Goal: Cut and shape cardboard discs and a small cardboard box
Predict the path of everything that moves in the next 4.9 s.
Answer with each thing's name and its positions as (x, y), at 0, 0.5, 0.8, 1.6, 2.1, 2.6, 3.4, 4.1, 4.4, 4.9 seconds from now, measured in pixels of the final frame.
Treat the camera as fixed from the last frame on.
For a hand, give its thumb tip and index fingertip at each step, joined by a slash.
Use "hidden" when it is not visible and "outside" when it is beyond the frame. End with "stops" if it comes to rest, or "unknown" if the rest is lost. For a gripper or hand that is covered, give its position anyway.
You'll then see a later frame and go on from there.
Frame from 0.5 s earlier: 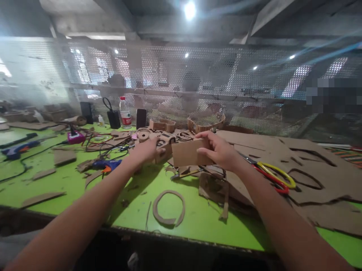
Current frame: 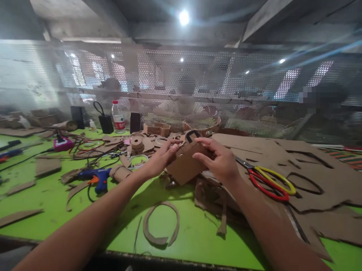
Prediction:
flat rectangular cardboard piece: (188, 163) (187, 171) (191, 170) (188, 166) (188, 167) (182, 158) (163, 141) (187, 143) (188, 144) hidden
small cardboard box printed with G: (186, 143) (188, 148) (189, 147) (179, 143) (181, 142) (177, 148) (169, 158) (176, 147) (177, 147) (180, 149)
left hand: (179, 145)/(182, 145) (181, 153)/(183, 150) (188, 166)/(182, 147) (187, 173)/(180, 147) (186, 171)/(183, 152) (181, 161)/(181, 148) (162, 143)/(171, 144) (174, 147)/(166, 141) (175, 149)/(168, 141) (181, 154)/(170, 142)
right hand: (193, 154)/(194, 144) (193, 153)/(194, 144) (197, 151)/(203, 142) (190, 161)/(191, 145) (191, 157)/(199, 136) (201, 149)/(200, 136) (252, 173)/(250, 168) (190, 159)/(187, 139) (192, 159)/(188, 142) (174, 174)/(189, 143)

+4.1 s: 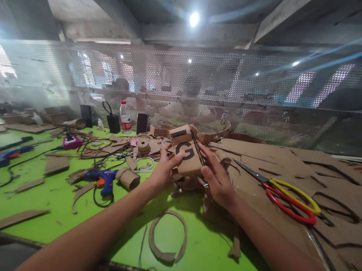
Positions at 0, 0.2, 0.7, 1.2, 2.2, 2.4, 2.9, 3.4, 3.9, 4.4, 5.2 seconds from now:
small cardboard box printed with G: (186, 151) (187, 152) (190, 154) (193, 160) (194, 162) (194, 162) (193, 162) (189, 167) (173, 190) (171, 201) hidden
left hand: (184, 152)/(175, 144) (186, 155)/(177, 144) (193, 161)/(178, 145) (181, 152)/(182, 152) (187, 165)/(185, 148) (188, 163)/(184, 146) (186, 157)/(184, 152) (182, 164)/(176, 144) (165, 186)/(164, 168) (160, 197)/(162, 177) unknown
right hand: (201, 166)/(198, 144) (204, 167)/(199, 147) (183, 181)/(200, 148) (204, 165)/(202, 150) (204, 166)/(202, 147) (205, 168)/(201, 147) (203, 171)/(202, 146) (200, 172)/(194, 158) (188, 189)/(179, 173) (185, 199)/(174, 184) (191, 176)/(187, 174)

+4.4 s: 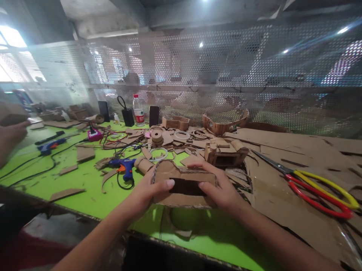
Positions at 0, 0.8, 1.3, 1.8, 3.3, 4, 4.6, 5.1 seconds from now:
small cardboard box printed with G: (186, 184) hidden hidden hidden (150, 185) (153, 185) (150, 182) (157, 191)
black pen: hidden hidden hidden hidden (178, 189) (177, 190) (175, 188) (183, 171)
right hand: (199, 184)/(187, 170) (205, 162)/(200, 161) (199, 173)/(197, 177) (193, 167)/(195, 162) (175, 189)/(168, 187) (182, 191)/(176, 192) (184, 192)/(173, 185) (172, 190)/(180, 173)

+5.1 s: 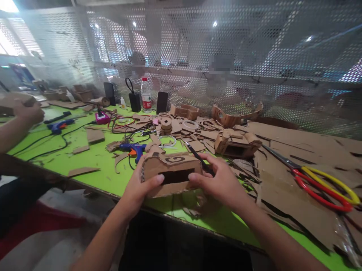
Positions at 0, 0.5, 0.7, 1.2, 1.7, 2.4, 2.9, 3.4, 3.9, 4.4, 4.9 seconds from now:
small cardboard box printed with G: (172, 173) (172, 174) (173, 172) (168, 161) (168, 162) (172, 169) stops
black pen: (197, 157) (199, 159) (200, 157) (210, 149) (204, 158) (215, 153) (198, 178) hidden hidden hidden hidden
left hand: (165, 172)/(155, 152) (165, 172)/(158, 153) (167, 167)/(163, 153) (156, 158)/(161, 158) (153, 159)/(162, 158) (161, 164)/(156, 151) (167, 167)/(158, 155) stops
right hand: (188, 173)/(193, 159) (189, 176)/(186, 162) (189, 170)/(185, 157) (198, 163)/(198, 144) (192, 182)/(187, 147) (222, 167)/(216, 156) (201, 183)/(193, 180) (193, 179)/(188, 179) (194, 179)/(192, 185) (190, 181)/(185, 180) (195, 179)/(187, 178)

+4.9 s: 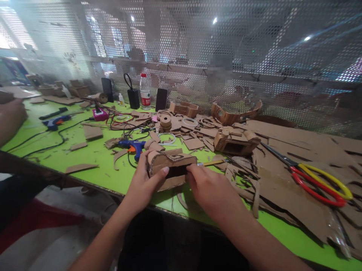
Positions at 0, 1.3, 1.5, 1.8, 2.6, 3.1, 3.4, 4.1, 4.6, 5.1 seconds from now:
flat rectangular cardboard piece: hidden (150, 141) (140, 140) (150, 143) (201, 160) (203, 158) (214, 167) outside outside hidden
small cardboard box printed with G: (172, 169) (181, 162) (201, 140) (185, 137) (180, 142) stops
scissors with red and yellow handles: (309, 178) (309, 178) (309, 178) (309, 178) (309, 178) (300, 166) outside hidden hidden hidden
black pen: hidden (209, 149) (225, 138) (195, 141) hidden hidden hidden (253, 244) stops
left hand: (168, 165)/(157, 152) (146, 141)/(135, 138) (137, 140)/(121, 135) (148, 145)/(127, 134) (219, 162)/(204, 159) (215, 159)/(210, 160) (234, 172)/(226, 174) unknown
right hand: (194, 175)/(186, 174) (198, 164)/(197, 147) (206, 148)/(211, 141) (190, 146)/(197, 137) (242, 151)/(234, 161) (298, 167)/(292, 158) outside/(350, 160) unknown

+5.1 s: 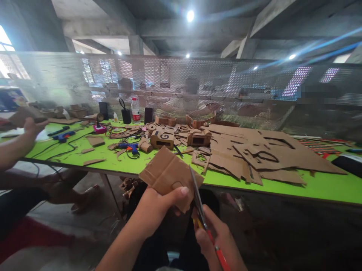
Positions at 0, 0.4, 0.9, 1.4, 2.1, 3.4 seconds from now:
flat rectangular cardboard piece: (171, 178) (171, 178) (178, 171) (178, 177) (184, 170) (186, 175)
scissors with red and yellow handles: (204, 224) (209, 228) (204, 224) (210, 226) (210, 223) (209, 214)
left hand: (190, 187)/(185, 189) (185, 191)/(183, 186) (192, 179)/(186, 184) (191, 184)/(186, 192) (187, 183)/(179, 189) (189, 178)/(182, 184)
right hand: (192, 230)/(189, 227) (196, 233)/(199, 233) (195, 226)/(184, 217) (201, 224)/(194, 225) (197, 216)/(196, 222) (195, 206)/(194, 214)

